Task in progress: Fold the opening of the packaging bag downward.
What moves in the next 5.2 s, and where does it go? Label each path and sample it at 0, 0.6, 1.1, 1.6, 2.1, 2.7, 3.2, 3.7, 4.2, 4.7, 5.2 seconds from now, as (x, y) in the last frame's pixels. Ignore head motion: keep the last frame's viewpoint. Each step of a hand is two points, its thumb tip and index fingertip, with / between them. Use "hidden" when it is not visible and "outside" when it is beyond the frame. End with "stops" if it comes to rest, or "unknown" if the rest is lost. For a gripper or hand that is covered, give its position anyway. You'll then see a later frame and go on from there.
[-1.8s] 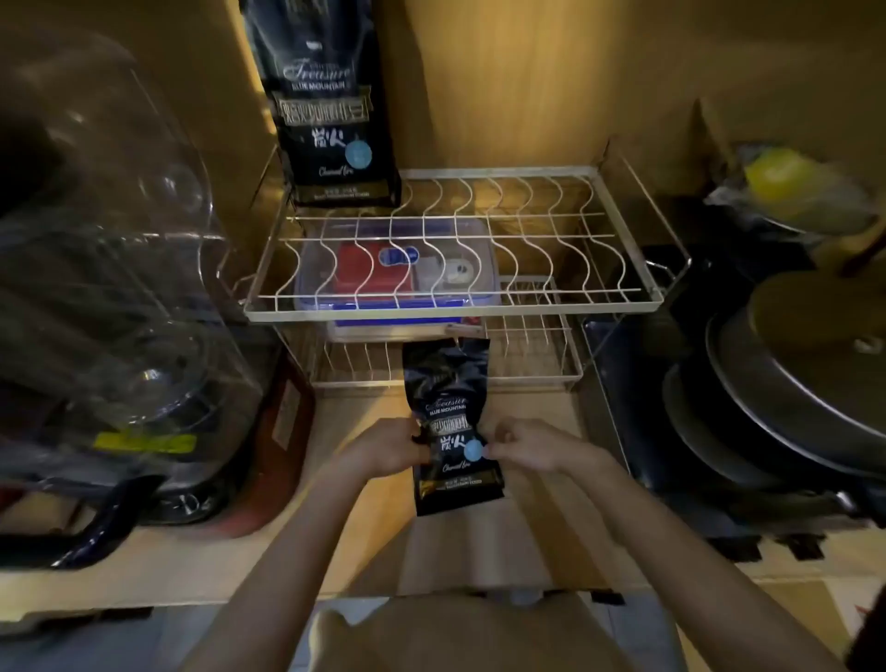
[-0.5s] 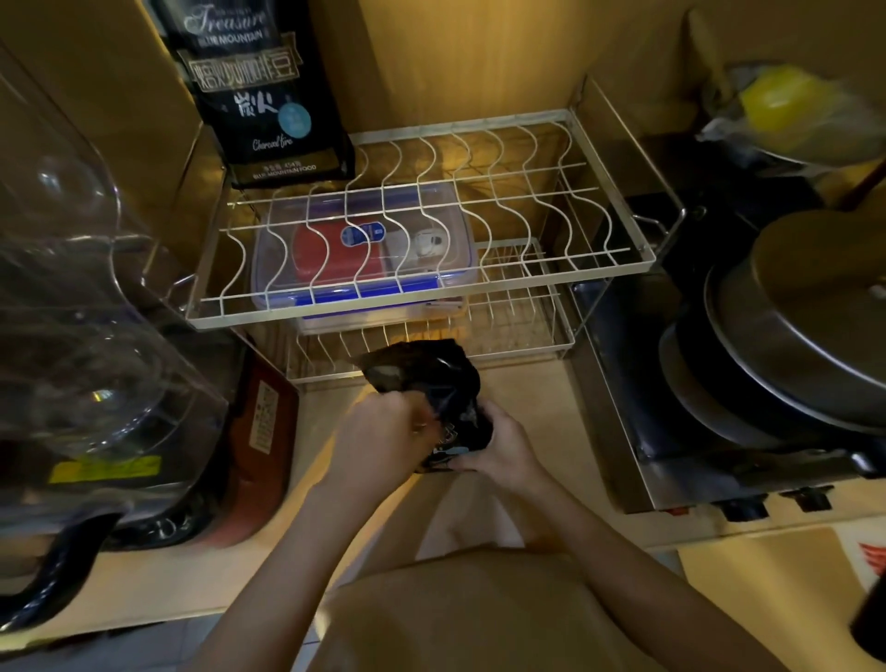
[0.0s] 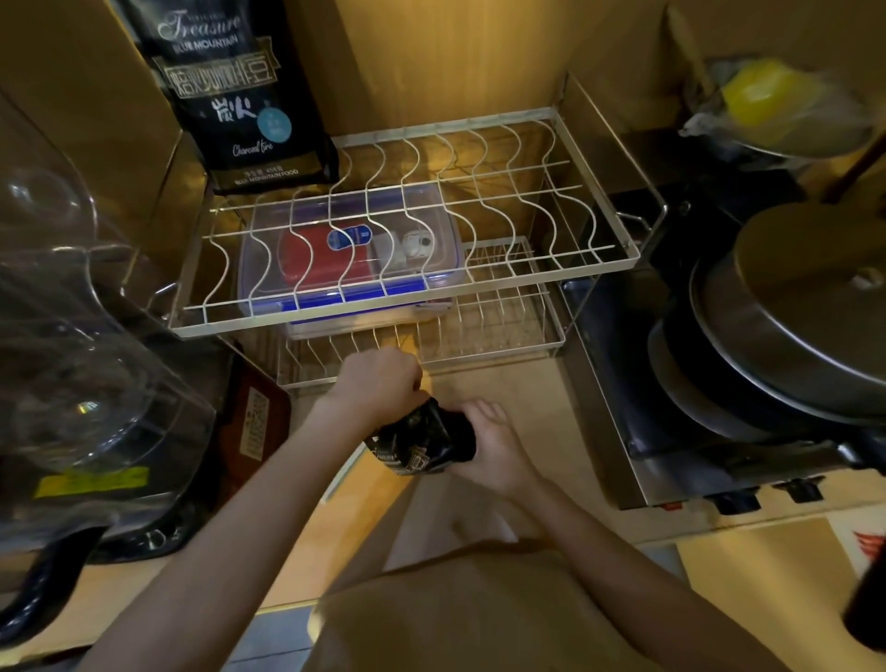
black coffee bag: (422, 432) (434, 435) (435, 438) (437, 446) (445, 434) (430, 440) (431, 436) (425, 425) (431, 431) (447, 435) (451, 427)
left hand: (427, 389)/(416, 377) (423, 386)/(424, 376) (436, 401)/(433, 393) (444, 449)/(446, 419) (448, 372)/(453, 370) (462, 397)/(463, 397) (499, 369)/(501, 368) (381, 461)/(391, 451) (402, 473)/(405, 464) (397, 454)/(397, 429) (400, 418)/(414, 416)
right hand: (439, 461)/(444, 411) (471, 418)/(458, 399) (492, 423)/(486, 420) (489, 420)/(482, 425) (501, 459)/(489, 438) (490, 456)/(485, 454) (456, 454)/(444, 385) (433, 421)/(431, 393) (398, 401)/(394, 388) (391, 403)/(403, 399) (438, 379)/(439, 384)

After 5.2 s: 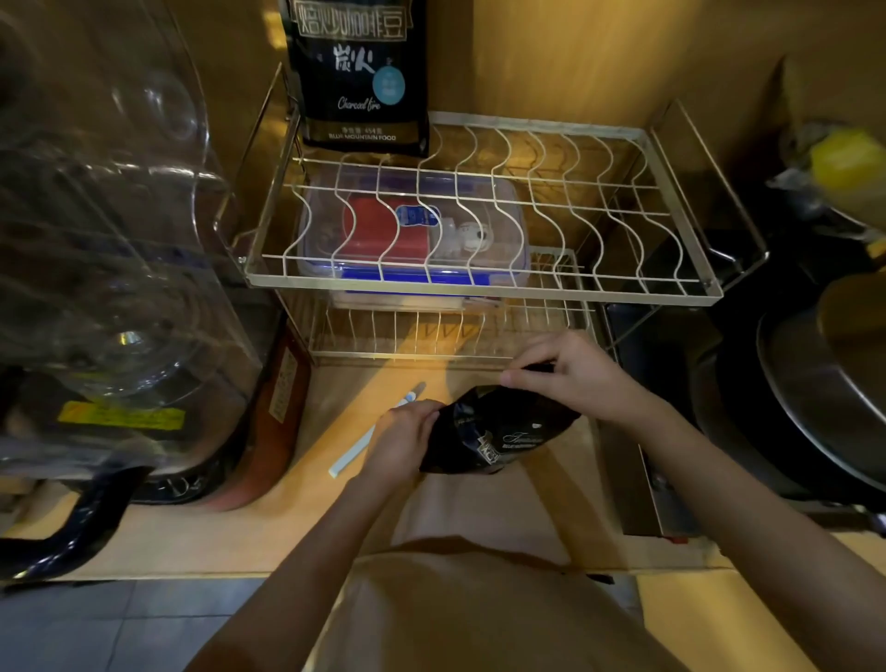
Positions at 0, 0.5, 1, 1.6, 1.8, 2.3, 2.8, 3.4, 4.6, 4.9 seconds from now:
black coffee bag: (493, 427) (503, 429) (502, 433) (506, 428) (501, 426) (500, 439) (496, 423) (488, 418) (480, 420) (478, 414)
left hand: (434, 407)/(446, 407) (442, 405)/(449, 409) (435, 412)/(440, 416) (483, 445)/(468, 442) (474, 449)/(463, 447) (465, 459)/(449, 451) (493, 452)/(475, 401) (480, 428)/(480, 403) (465, 388)/(468, 371) (459, 383)/(462, 367)
right hand: (500, 378)/(497, 382) (506, 379)/(503, 383) (485, 380)/(487, 383) (473, 393)/(472, 375) (515, 399)/(510, 390) (498, 399)/(486, 393) (465, 385)/(458, 365) (473, 382)/(458, 363) (491, 380)/(485, 330) (509, 411)/(503, 389)

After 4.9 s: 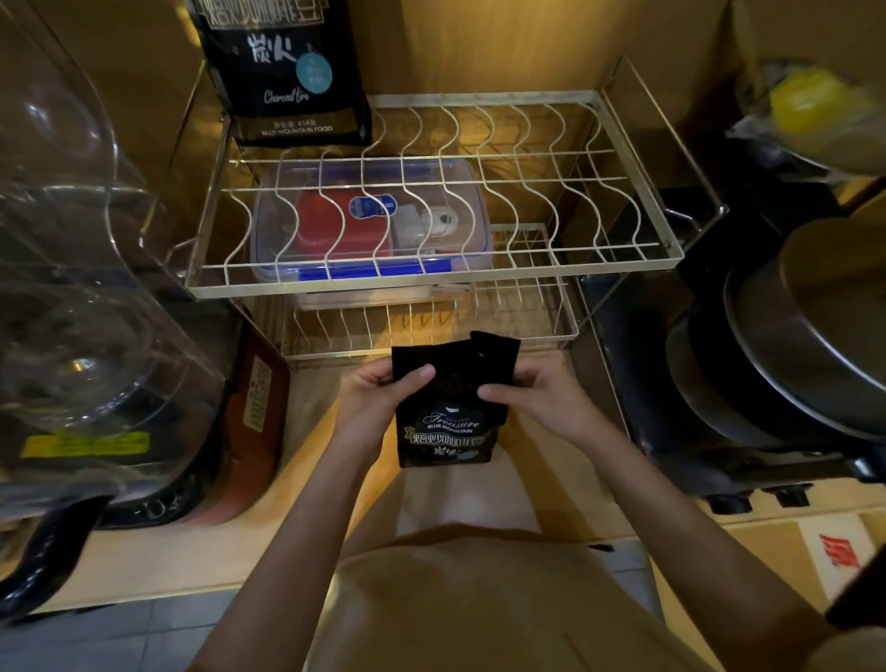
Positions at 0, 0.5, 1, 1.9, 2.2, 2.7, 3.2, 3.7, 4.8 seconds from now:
black coffee bag: (451, 402) (453, 385) (453, 378) (451, 394) (446, 394) (440, 388) (442, 386) (446, 387) (447, 402)
left hand: (429, 373)/(429, 357) (419, 357)/(425, 352) (416, 342)/(422, 360) (438, 386)/(437, 377) (434, 383)/(434, 377) (430, 376)/(430, 372) (430, 374)/(432, 371) (420, 382)/(424, 372) (418, 377)/(412, 346)
right hand: (483, 396)/(475, 374) (497, 366)/(491, 361) (501, 355)/(504, 374) (497, 392)/(485, 383) (489, 392)/(480, 385) (487, 437)/(493, 423) (484, 432)/(493, 428) (475, 399)/(471, 374) (479, 387)/(475, 358)

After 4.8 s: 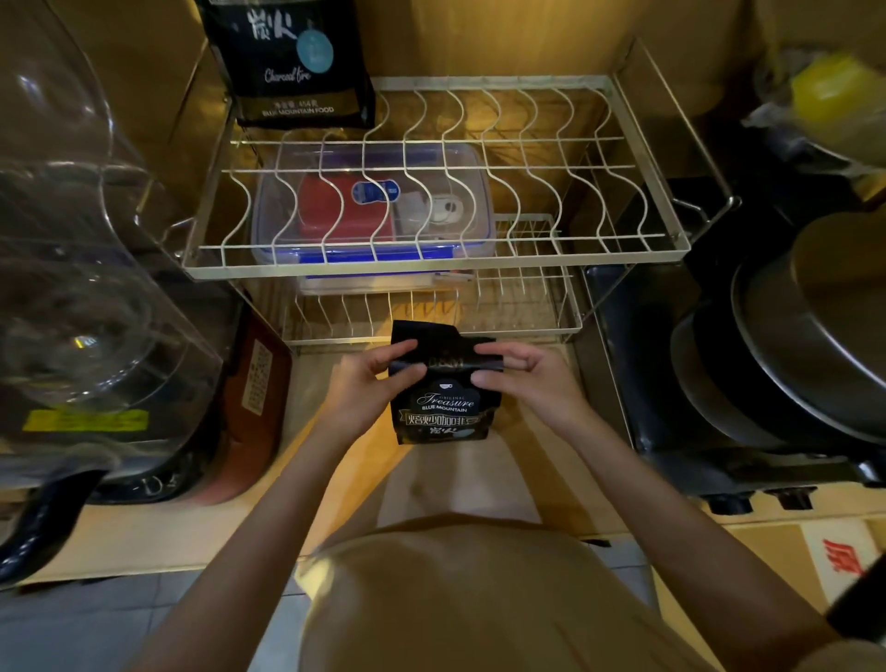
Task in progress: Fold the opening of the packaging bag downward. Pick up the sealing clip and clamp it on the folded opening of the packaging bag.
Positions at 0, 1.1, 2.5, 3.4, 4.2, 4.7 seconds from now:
light blue sealing clip: hidden hidden (368, 372) (437, 377) (447, 376) (455, 373)
left hand: (416, 365)/(411, 334) (413, 360)/(420, 353) (334, 388)/(347, 376) (411, 379)/(417, 335) (419, 377)/(425, 354) (418, 379)/(424, 358)
right hand: (476, 377)/(474, 348) (479, 360)/(473, 350) (489, 370)/(482, 361) (485, 370)/(480, 359) (481, 363)/(480, 355) (488, 382)/(493, 343)

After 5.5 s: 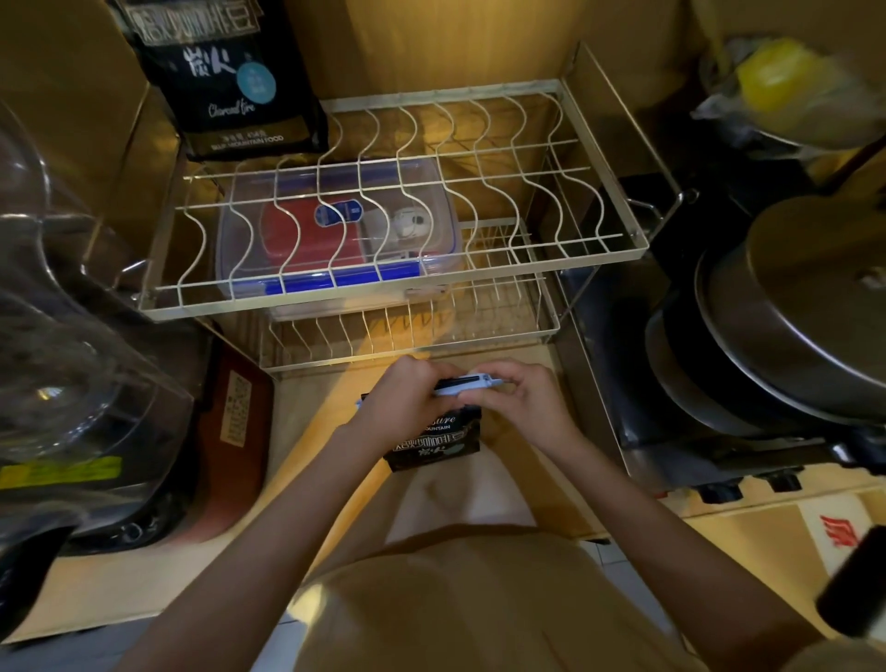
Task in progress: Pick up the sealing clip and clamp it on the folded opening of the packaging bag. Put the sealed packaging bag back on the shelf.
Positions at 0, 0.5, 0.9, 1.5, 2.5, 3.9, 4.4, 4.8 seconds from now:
black coffee bag: (435, 434) (438, 432) (443, 436) (444, 433) (447, 438) (431, 348) outside outside
light blue sealing clip: (443, 388) (447, 388) (448, 396) (444, 389) (447, 393) (439, 248) outside outside
left hand: (466, 400)/(473, 373) (470, 400)/(472, 379) (471, 407)/(481, 390) (466, 398)/(480, 380) (476, 393)/(484, 366) (385, 418)/(385, 332) (307, 84)/outside (343, 36)/outside
right hand: (461, 397)/(463, 373) (478, 392)/(495, 387) (487, 401)/(502, 406) (490, 393)/(504, 398) (488, 390)/(490, 388) (471, 411)/(457, 332) (453, 49)/outside (427, 26)/outside

